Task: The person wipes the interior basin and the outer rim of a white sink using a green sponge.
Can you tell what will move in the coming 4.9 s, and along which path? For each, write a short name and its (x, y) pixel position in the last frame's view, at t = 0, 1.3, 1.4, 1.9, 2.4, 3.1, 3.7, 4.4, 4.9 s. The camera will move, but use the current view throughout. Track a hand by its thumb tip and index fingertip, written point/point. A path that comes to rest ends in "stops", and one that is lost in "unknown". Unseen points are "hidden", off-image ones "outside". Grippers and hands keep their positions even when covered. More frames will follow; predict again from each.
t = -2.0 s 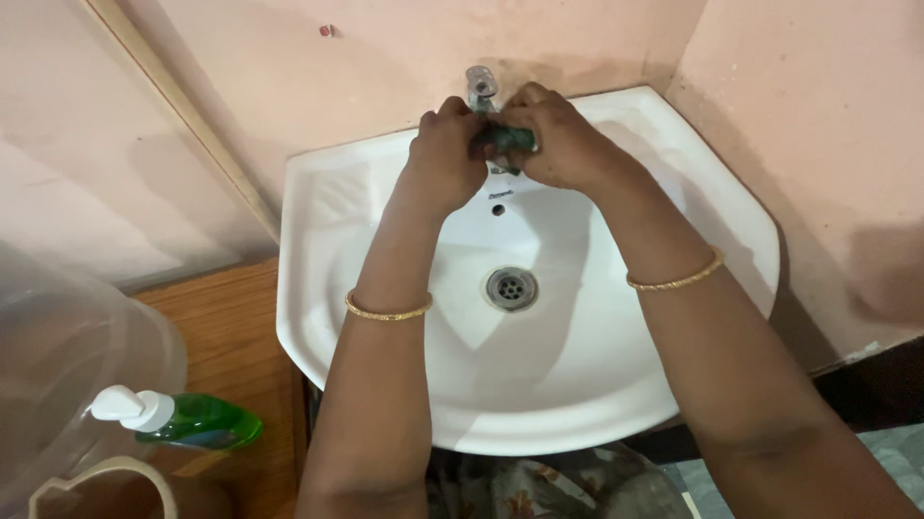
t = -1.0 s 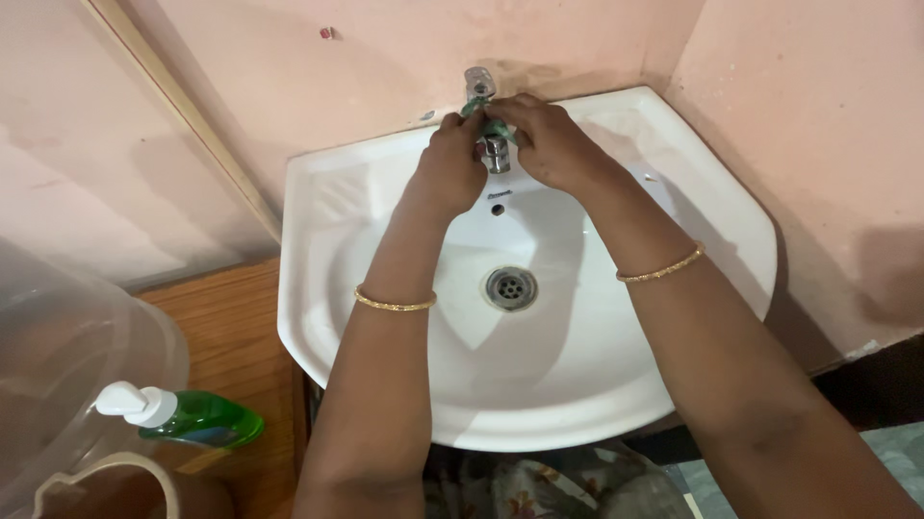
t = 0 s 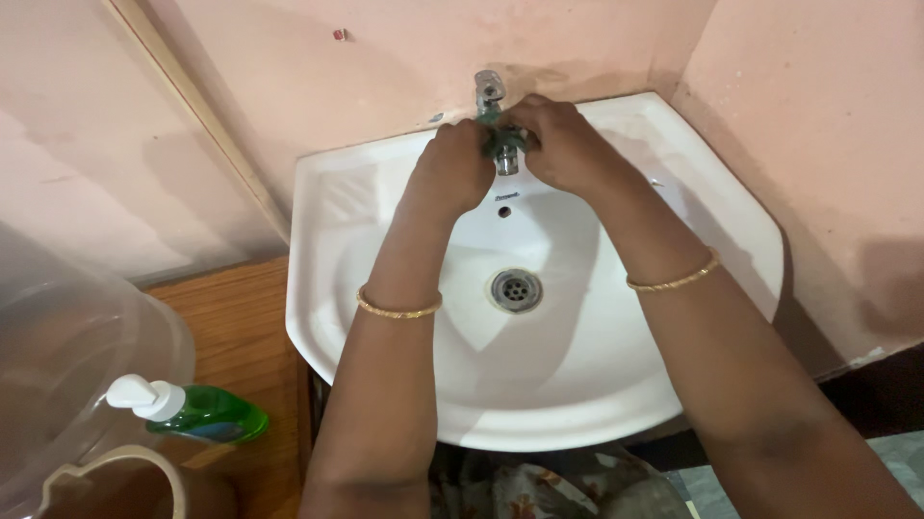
green scrub sponge: (501, 133) (499, 133) (503, 142) (506, 144) (502, 137) (496, 128) (506, 141) (493, 126) (517, 142)
right hand: (535, 146)/(501, 125) (532, 149)/(497, 127) (539, 148)/(507, 139) (530, 146)/(502, 134) (532, 149)/(498, 131) (528, 151)/(488, 115) (537, 150)/(505, 132) (525, 141)/(484, 112) (533, 139)/(531, 127)

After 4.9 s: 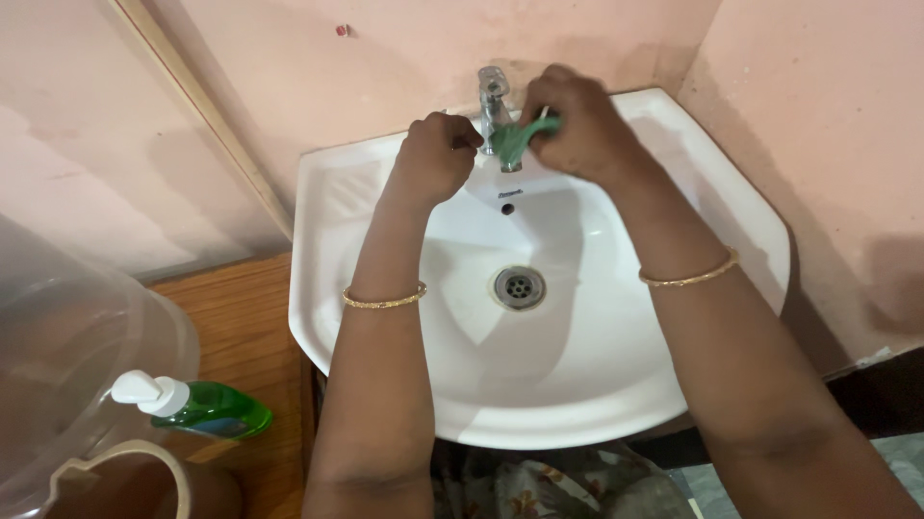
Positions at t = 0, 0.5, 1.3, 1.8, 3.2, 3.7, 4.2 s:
green scrub sponge: (517, 138) (504, 170) (529, 170) (500, 139) (486, 141) (492, 141) (492, 147)
left hand: (460, 149)/(477, 142) (459, 152)/(480, 142) (492, 158)/(479, 140) (472, 140)/(470, 137) (489, 174)/(485, 155) (495, 178)/(479, 117) (499, 182)/(481, 120)
right hand: (532, 135)/(530, 123) (523, 173)/(520, 160) (532, 164)/(526, 155) (528, 134)/(530, 101) (522, 132)/(521, 113) (527, 131)/(510, 108) (522, 126)/(507, 109)

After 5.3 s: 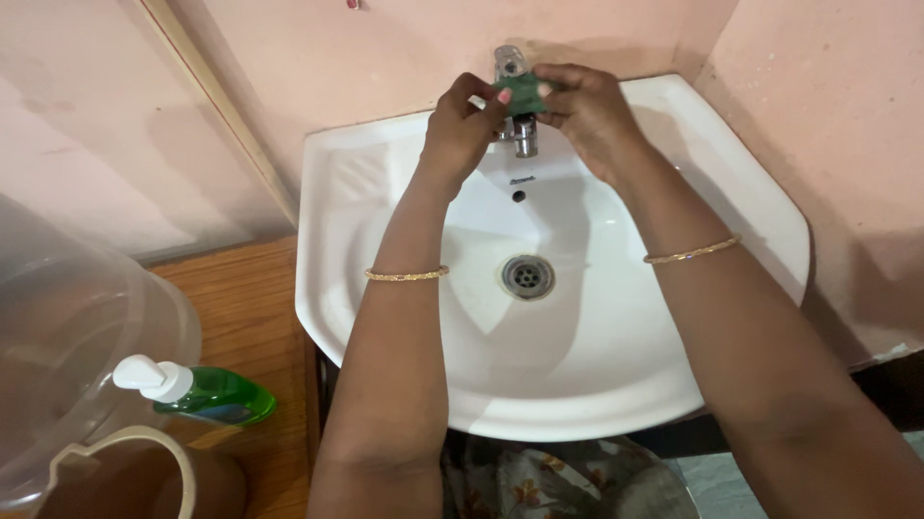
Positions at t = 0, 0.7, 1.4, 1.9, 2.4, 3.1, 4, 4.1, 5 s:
green scrub sponge: (520, 95) (509, 93) (517, 82) (510, 84) (503, 86) (594, 75) (531, 56) (522, 50) (500, 52)
left hand: (508, 96)/(497, 103) (499, 109)/(492, 97) (489, 87)/(488, 88) (494, 87)/(489, 98) (491, 97)/(489, 107) (517, 102)/(491, 89) (556, 140)/(498, 72) stops
right hand: (542, 89)/(532, 72) (530, 92)/(523, 79) (532, 86)/(530, 60) (537, 83)/(530, 75) (534, 89)/(534, 77) (621, 45)/(627, 77) (542, 37)/(534, 37) (535, 37)/(520, 31) (518, 53)/(512, 51)

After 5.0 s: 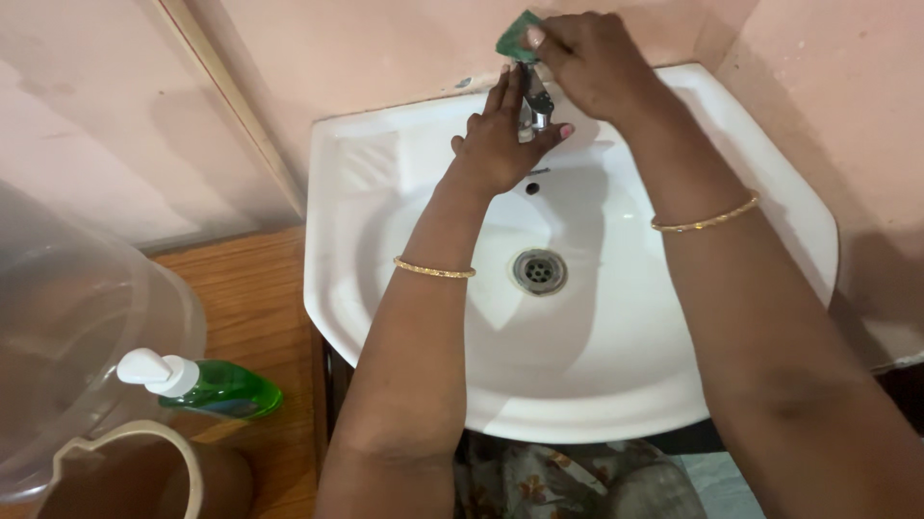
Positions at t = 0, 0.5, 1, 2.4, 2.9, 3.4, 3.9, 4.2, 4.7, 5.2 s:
green scrub sponge: (520, 37) (518, 35) (517, 35) (526, 53) (522, 50) (539, 66) (547, 70) (594, 63) (617, 87) (619, 75)
left hand: (570, 136)/(517, 66) (573, 135)/(517, 63) (568, 141)/(515, 72) (566, 144)/(515, 75) (570, 146)/(515, 81) (572, 141)/(512, 74) (572, 144)/(512, 73) (569, 147)/(512, 74) (542, 195)/(513, 125) (539, 197)/(512, 128)
right hand: (539, 39)/(532, 37) (526, 43)/(520, 38) (526, 63)/(515, 43) (546, 101)/(525, 59) (552, 95)/(513, 68) (582, 80)/(554, 79) (556, 88)/(544, 32) (606, 79)/(598, 47) (596, 114)/(595, 96) (599, 119)/(600, 74)

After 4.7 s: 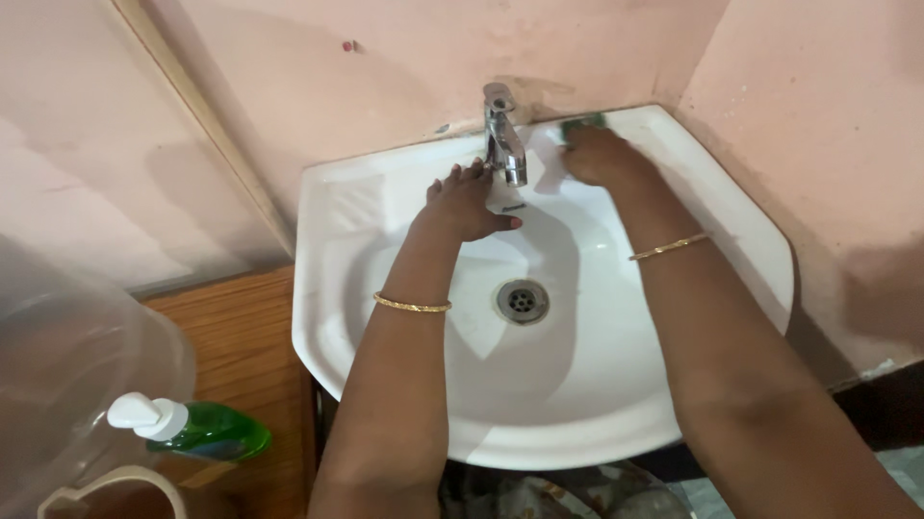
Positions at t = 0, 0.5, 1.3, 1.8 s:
green scrub sponge: (582, 127) (583, 116) (543, 123) (613, 111)
right hand: (565, 151)/(564, 135) (568, 156)/(566, 116) (550, 160)/(527, 129) (605, 140)/(604, 117)

